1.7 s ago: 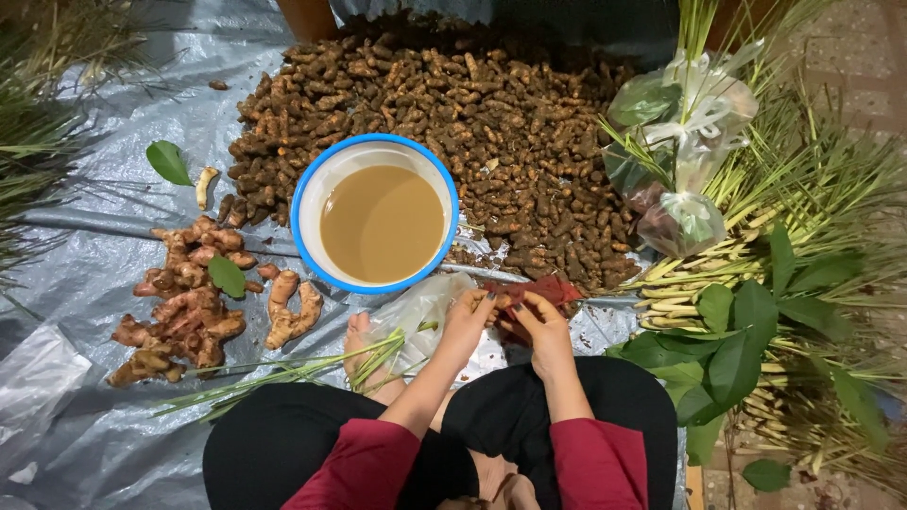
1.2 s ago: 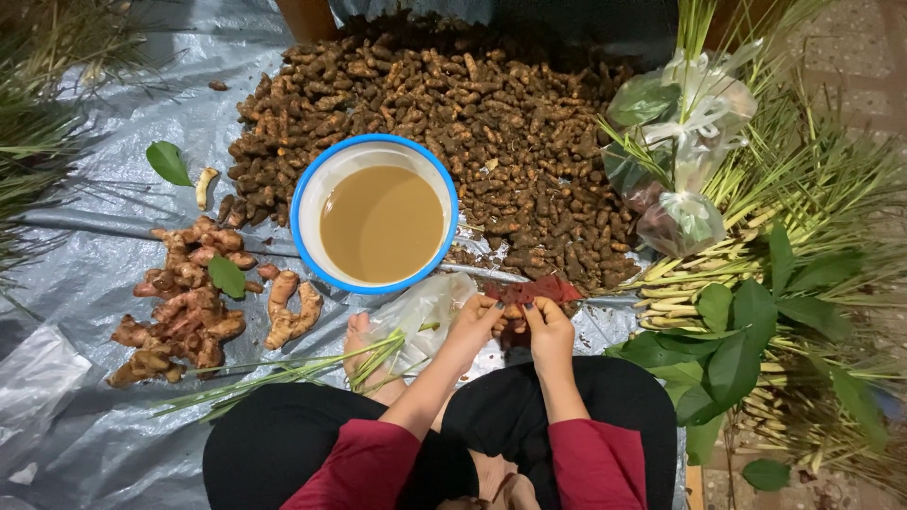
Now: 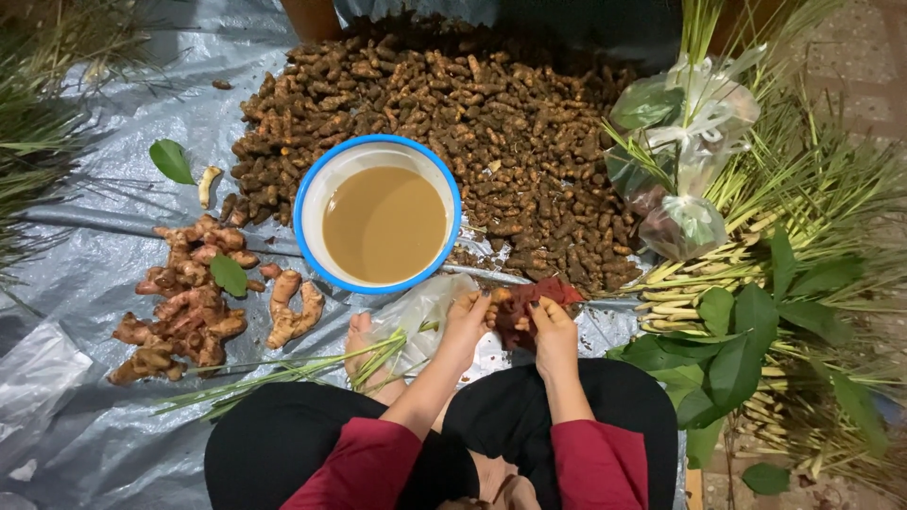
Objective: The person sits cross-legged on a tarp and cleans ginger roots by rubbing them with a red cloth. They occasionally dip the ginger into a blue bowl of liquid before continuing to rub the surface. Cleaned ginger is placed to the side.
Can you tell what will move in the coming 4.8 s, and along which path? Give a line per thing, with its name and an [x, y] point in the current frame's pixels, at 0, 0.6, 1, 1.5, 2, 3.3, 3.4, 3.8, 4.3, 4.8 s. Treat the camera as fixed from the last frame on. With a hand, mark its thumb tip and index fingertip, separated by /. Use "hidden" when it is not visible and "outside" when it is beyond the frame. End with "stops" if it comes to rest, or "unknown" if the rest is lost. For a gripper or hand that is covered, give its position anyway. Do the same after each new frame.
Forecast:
left hand: [489, 293]/[487, 299] [487, 291]/[488, 294] [488, 297]/[495, 279] [504, 303]/[498, 286] [505, 313]/[504, 292] [501, 303]/[495, 298] [504, 302]/[499, 294] [503, 300]/[499, 294] stops
right hand: [533, 303]/[528, 301] [536, 314]/[535, 301] [532, 311]/[538, 288] [532, 308]/[540, 291] [512, 308]/[519, 300] [510, 320]/[511, 309] [508, 319]/[512, 312] [507, 313]/[503, 306] [495, 319]/[501, 306] [505, 313]/[508, 311]

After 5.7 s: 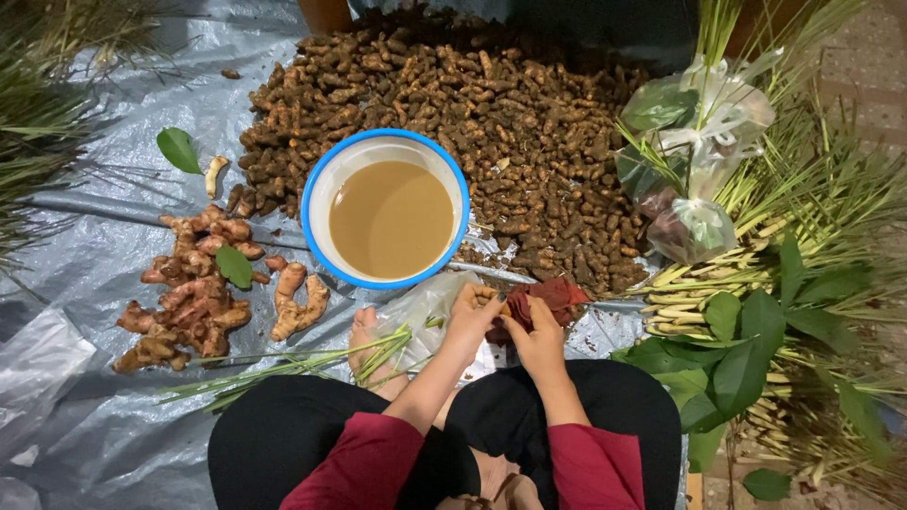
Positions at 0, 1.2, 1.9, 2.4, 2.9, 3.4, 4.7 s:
small ginger root: [488, 293] [499, 299] [499, 300] [504, 299] [495, 295] [491, 298] [507, 300]
left hand: [501, 294]/[491, 295] [498, 291]/[493, 289] [518, 303]/[506, 298] [495, 291]/[501, 279] [500, 294]/[491, 285] [504, 302]/[492, 290] [505, 298]/[504, 283]
right hand: [506, 315]/[513, 302] [531, 319]/[532, 303] [533, 310]/[530, 304] [544, 311]/[541, 311] [517, 313]/[515, 307] [515, 317]/[513, 319] [540, 309]/[548, 293]

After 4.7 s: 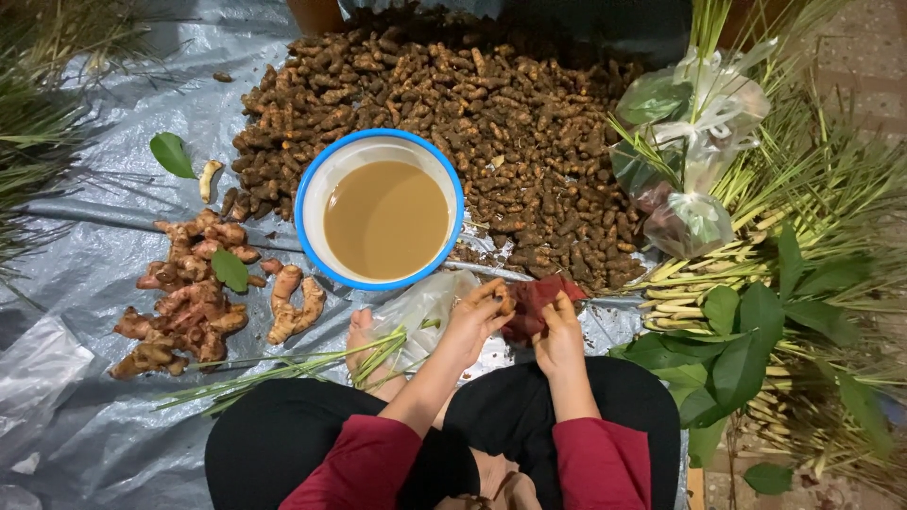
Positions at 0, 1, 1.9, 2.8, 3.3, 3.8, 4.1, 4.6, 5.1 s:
left hand: [502, 297]/[501, 281] [507, 314]/[511, 289] [503, 296]/[509, 296] [499, 297]/[504, 299] [504, 298]/[509, 298] [509, 298]/[511, 297] [510, 297]/[510, 296] [496, 291]/[502, 299] [490, 288]/[494, 290]
right hand: [538, 307]/[546, 291] [534, 302]/[535, 307] [537, 304]/[535, 306] [534, 302]/[533, 303] [530, 301]/[533, 297] [531, 298]/[531, 295] [532, 300]/[533, 291] [530, 306]/[537, 286] [528, 298]/[540, 283]

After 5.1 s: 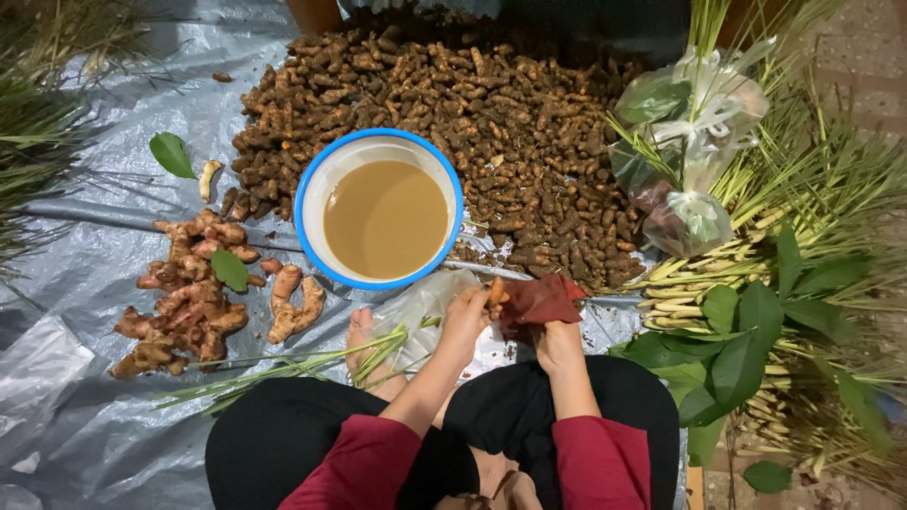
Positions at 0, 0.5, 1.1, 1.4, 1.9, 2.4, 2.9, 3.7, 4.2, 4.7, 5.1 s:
small ginger root: [496, 293] [497, 295] [494, 295] [503, 298] [510, 302] [508, 301] [505, 297] [501, 313] [501, 316] [499, 330] [489, 333]
left hand: [490, 289]/[494, 291] [488, 293]/[494, 290] [501, 300]/[502, 283] [506, 304]/[507, 290] [510, 306]/[513, 293] [502, 299]/[508, 296] [502, 297]/[506, 290] [507, 319]/[508, 311] [498, 314]/[503, 306] [500, 331]/[497, 312] [497, 335]/[490, 321]
right hand: [527, 298]/[539, 284] [555, 285]/[552, 292] [506, 311]/[520, 322] [510, 305]/[523, 302] [524, 305]/[531, 296] [521, 298]/[533, 286] [511, 298]/[521, 291] [520, 314]/[528, 305] [537, 303]/[545, 315] [524, 328]/[530, 314] [506, 341]/[510, 326]

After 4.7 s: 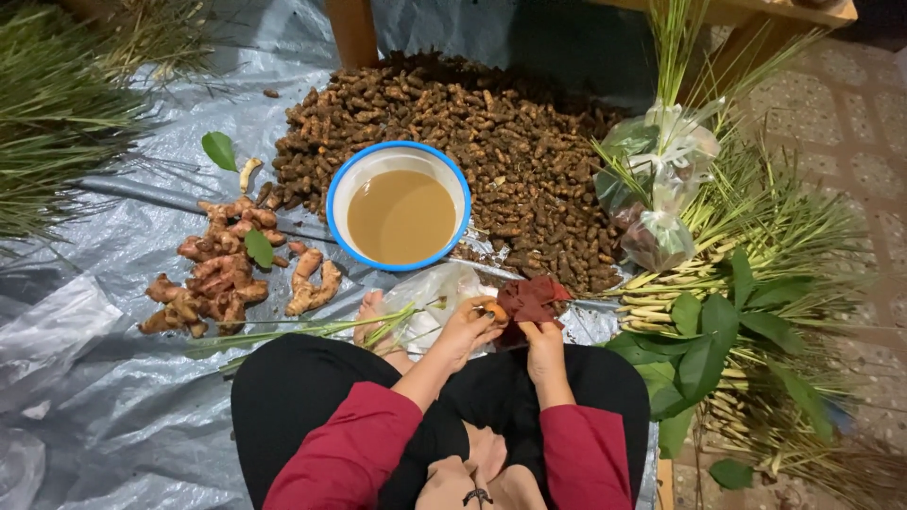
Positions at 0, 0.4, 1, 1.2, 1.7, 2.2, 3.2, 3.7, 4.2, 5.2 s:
small ginger root: [495, 312] [485, 314] [490, 319] [488, 326] [497, 332] [503, 325] [508, 335] [500, 321] [504, 335] [514, 337]
left hand: [495, 311]/[493, 297] [492, 315]/[486, 306] [494, 318]/[491, 317] [493, 325]/[488, 324] [494, 332]/[493, 328] [494, 326]/[495, 325] [497, 334]/[502, 330] [494, 323]/[493, 326] [503, 328]/[505, 326] [509, 329]/[509, 340]
right hand: [516, 314]/[522, 303] [499, 326]/[503, 315] [505, 316]/[510, 316] [496, 327]/[500, 315] [516, 328]/[516, 332] [527, 316]/[532, 321] [522, 325]/[526, 334] [521, 327]/[530, 320] [516, 330]/[520, 323] [527, 328]/[529, 332]

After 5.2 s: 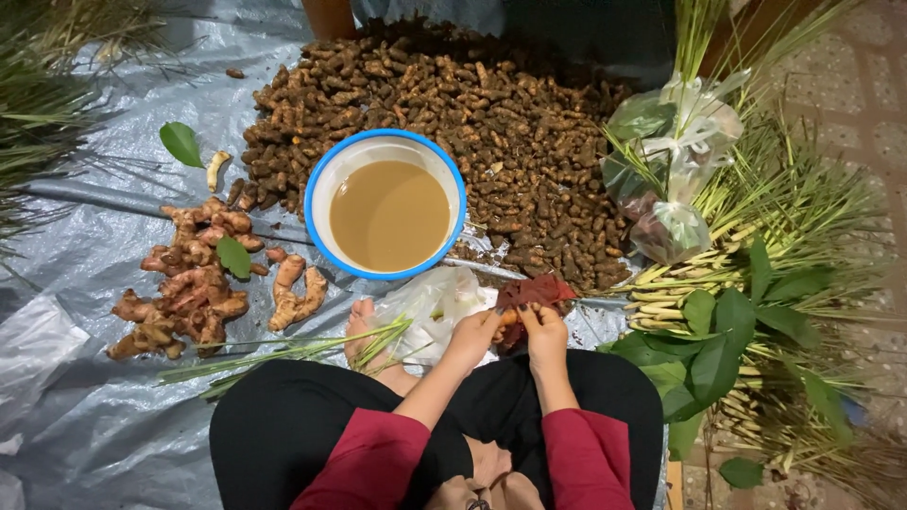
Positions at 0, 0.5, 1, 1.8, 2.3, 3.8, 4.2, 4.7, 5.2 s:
red cloth: [534, 297] [530, 298] [524, 296] [526, 289] [526, 289] [526, 289] [515, 298] [520, 304] [518, 311]
small ginger root: [507, 317] [499, 324] [410, 324] [421, 307] [426, 287] [424, 288] hidden hidden hidden
open clear plastic bag: [429, 309] [429, 309] [429, 309] [429, 301] [432, 292] [419, 287] [427, 301] [401, 305] [401, 305]
few lemongrass stalks: [299, 350] [299, 350] [299, 350] [299, 350] [299, 350] [267, 252] [280, 265] [289, 263] [289, 263]
left hand: [502, 310]/[503, 320] [492, 318]/[498, 316] [400, 320]/[407, 314] [417, 313]/[422, 308] [400, 285]/[417, 285] [372, 256]/[370, 245] [440, 267]/[444, 240] [480, 302]/[491, 292] [492, 308]/[499, 299]
right hand: [521, 307]/[523, 311] [521, 305]/[523, 300] [511, 296]/[502, 312] [468, 287]/[469, 279] [472, 291]/[470, 282] [493, 290]/[495, 285] [540, 307]/[541, 278] [544, 301]/[535, 279] [526, 286]/[525, 292]

